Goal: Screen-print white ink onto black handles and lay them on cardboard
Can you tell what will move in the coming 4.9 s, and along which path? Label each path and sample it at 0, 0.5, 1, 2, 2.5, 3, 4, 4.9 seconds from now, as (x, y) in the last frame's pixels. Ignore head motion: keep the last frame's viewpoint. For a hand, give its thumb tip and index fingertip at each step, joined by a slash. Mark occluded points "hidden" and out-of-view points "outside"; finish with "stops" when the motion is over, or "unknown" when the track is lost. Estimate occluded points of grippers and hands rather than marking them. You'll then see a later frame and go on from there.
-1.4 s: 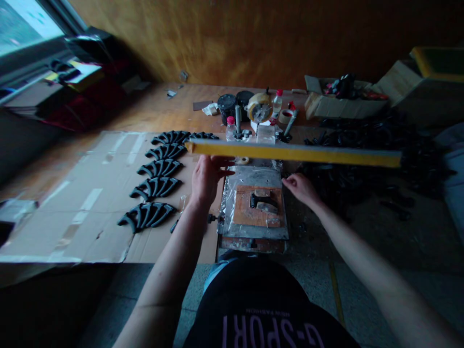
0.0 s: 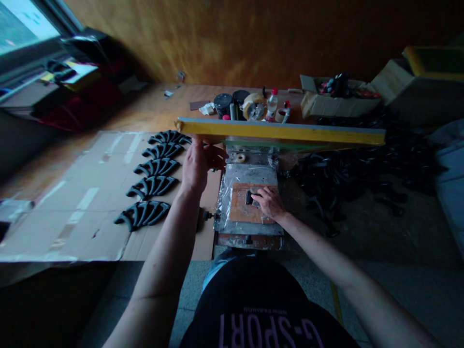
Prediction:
screen-printing frame with yellow edge: (272, 137) (256, 198) (255, 198) (279, 136) stops
ink squeegee: hidden (257, 166) (254, 192) hidden hidden hidden hidden (260, 139)
bunch of nested black handles: (181, 221) (181, 221) (181, 221) (181, 221) (181, 221) (181, 221) (163, 225) (188, 148)
black handle: (256, 198) hidden hidden (256, 197) (163, 242) hidden hidden hidden
black handle: hidden hidden hidden hidden (319, 204) (264, 189) (250, 198) (250, 198)
left hand: (192, 135)/(215, 139) (224, 204)/(219, 195) (224, 205)/(221, 198) (227, 173)/(236, 176) (168, 233)/(182, 235) unknown
right hand: (255, 201)/(249, 198) (264, 169)/(265, 155) (262, 199)/(258, 202) (262, 199)/(264, 199) (311, 202)/(313, 200) (276, 195)/(267, 189) (191, 226)/(197, 224) (202, 161)/(208, 159)

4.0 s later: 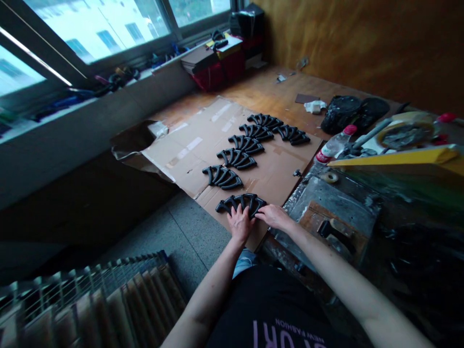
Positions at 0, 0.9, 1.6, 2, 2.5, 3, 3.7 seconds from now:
screen-printing frame with yellow edge: (406, 174) (406, 174) (406, 174) (367, 227) (319, 228) (320, 227) (416, 192)
ink squeegee: hidden (407, 181) (407, 181) (407, 181) (360, 221) (352, 258) hidden
bunch of nested black handles: (243, 203) (285, 144) (286, 147) stops
black handle: (335, 233) (335, 233) (334, 226) hidden hidden hidden (366, 247)
left hand: (254, 219)/(248, 207) (287, 159)/(287, 155) (288, 165)/(286, 163) (348, 171)/(348, 182) (306, 213)/(299, 205) (309, 214)/(303, 213) (368, 161)/(362, 168)
right hand: (256, 215)/(258, 216) (288, 160)/(292, 159) (319, 225)/(324, 207) unknown

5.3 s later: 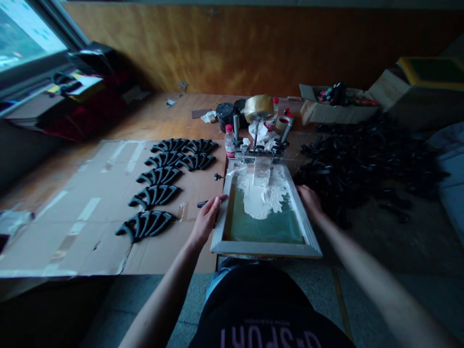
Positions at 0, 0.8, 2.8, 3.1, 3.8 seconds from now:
screen-printing frame with yellow edge: (264, 206) (259, 206) (281, 155) (262, 207) (259, 205)
ink squeegee: (262, 171) (259, 210) hidden (261, 173) (266, 206)
left hand: (221, 198)/(226, 196) (230, 212)/(226, 205) (204, 156)/(218, 159) (220, 200)/(224, 198) (228, 211)/(227, 210)

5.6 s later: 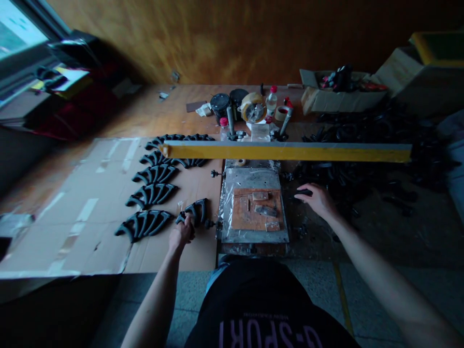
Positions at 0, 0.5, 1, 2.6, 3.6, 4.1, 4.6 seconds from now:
screen-printing frame with yellow edge: (276, 154) (276, 154) (263, 202) (271, 168) (282, 150) (282, 150) (264, 202)
black handle: (304, 192) (257, 204) hidden (260, 204) (203, 222) (175, 232) (175, 232)
left hand: (192, 215)/(193, 229) (193, 180)/(200, 183) (213, 194)/(222, 192) (192, 162)/(213, 161) unknown
right hand: (296, 196)/(296, 191) (258, 207)/(258, 197) (291, 177)/(287, 169) (283, 183)/(285, 183) (328, 220)/(323, 214) (269, 205)/(259, 202) (293, 177)/(289, 171)

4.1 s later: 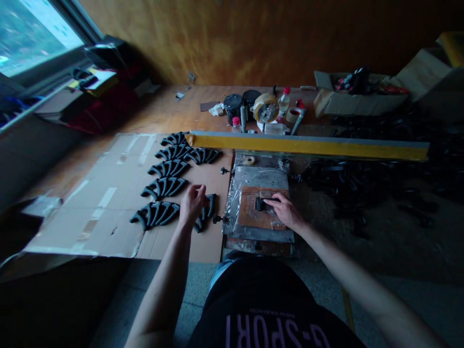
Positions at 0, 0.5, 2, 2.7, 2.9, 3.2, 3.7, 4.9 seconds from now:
screen-printing frame with yellow edge: (290, 149) (271, 200) (283, 165) (281, 141) stops
black handle: (212, 204) (212, 204) (212, 204) (212, 204) (210, 202) (214, 200) (217, 200) (210, 167)
black handle: (204, 211) (204, 211) (204, 211) (204, 211) (203, 208) (205, 204) (209, 205) (202, 169)
black handle: (199, 219) (199, 219) (199, 219) (199, 219) (199, 219) (198, 215) (199, 216) (194, 170)
black handle: (196, 227) (196, 227) (196, 227) (196, 227) (196, 227) (196, 227) (171, 222) (178, 172)
black handle: (264, 204) hidden (267, 202) (207, 223) (183, 239) (187, 235) (188, 230) (181, 179)
left hand: (207, 179)/(207, 179) (221, 186)/(230, 186) (210, 152)/(226, 156) (206, 219)/(212, 227) (183, 235)/(192, 240) (187, 233)/(193, 240) (190, 227)/(194, 236) (204, 177)/(200, 175)
right hand: (276, 204)/(266, 200) (302, 177)/(298, 171) (294, 179)/(296, 182) (219, 219)/(221, 218) (208, 211)/(210, 208) (203, 210)/(209, 204) (208, 209)/(214, 203) (205, 185)/(207, 179)

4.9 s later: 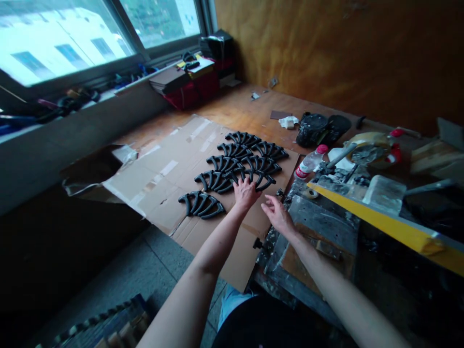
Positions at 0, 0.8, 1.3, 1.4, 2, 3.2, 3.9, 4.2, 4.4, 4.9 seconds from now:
screen-printing frame with yellow edge: (392, 213) (392, 213) (392, 213) (392, 213) (392, 213) (338, 264) (325, 259) stops
ink squeegee: (384, 195) (384, 195) (384, 195) (384, 195) (384, 195) (384, 195) (357, 253) (336, 246) (334, 262) (336, 275)
black handle: (258, 180) (266, 186) stops
black handle: (251, 178) (260, 181) stops
black handle: (243, 179) (253, 180) stops
black handle: (235, 181) (243, 180) stops
left hand: (260, 192)/(255, 186) (264, 196)/(263, 184) (267, 221)/(262, 215) (264, 229)/(259, 223) (262, 237)/(256, 231) (310, 256)/(301, 240) (284, 250)/(281, 236) stops
right hand: (262, 204)/(264, 196) (318, 235)/(313, 231) (393, 243)/(389, 236) (388, 252)/(383, 243) (431, 295)/(410, 280) (391, 272)/(376, 258) (355, 253)/(351, 249) (334, 250)/(328, 245) (335, 264)/(325, 261) (335, 275)/(325, 270)

